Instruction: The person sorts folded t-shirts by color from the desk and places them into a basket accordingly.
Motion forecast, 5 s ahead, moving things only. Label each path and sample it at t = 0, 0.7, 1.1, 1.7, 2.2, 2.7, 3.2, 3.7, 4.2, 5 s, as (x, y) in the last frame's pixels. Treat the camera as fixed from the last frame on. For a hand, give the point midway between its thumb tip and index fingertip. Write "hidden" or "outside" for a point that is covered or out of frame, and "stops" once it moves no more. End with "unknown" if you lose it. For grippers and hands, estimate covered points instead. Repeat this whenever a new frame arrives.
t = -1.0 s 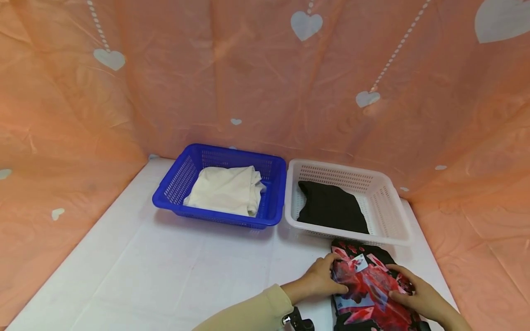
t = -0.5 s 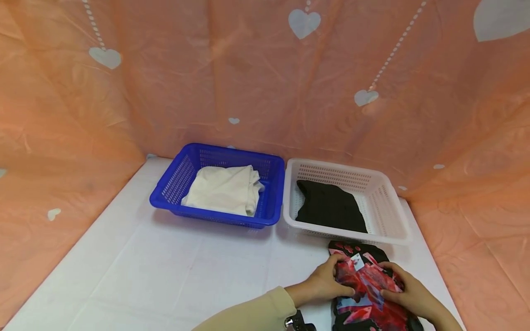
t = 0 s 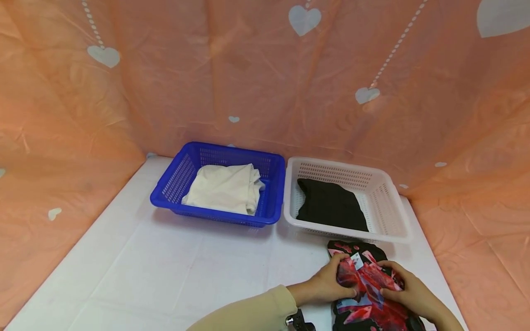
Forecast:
black t-shirt with red print: (370, 290) (370, 294) (367, 297) (368, 270) (364, 222) (361, 197) (346, 185) (339, 193) (337, 197) (335, 200)
left hand: (350, 275) (352, 288) (350, 291) (349, 259) (344, 214) (338, 187) (326, 175) (319, 183) (317, 187) (316, 194)
right hand: (376, 277) (376, 283) (378, 291) (387, 258) (386, 216) (383, 191) (367, 176) (355, 185) (354, 189) (348, 195)

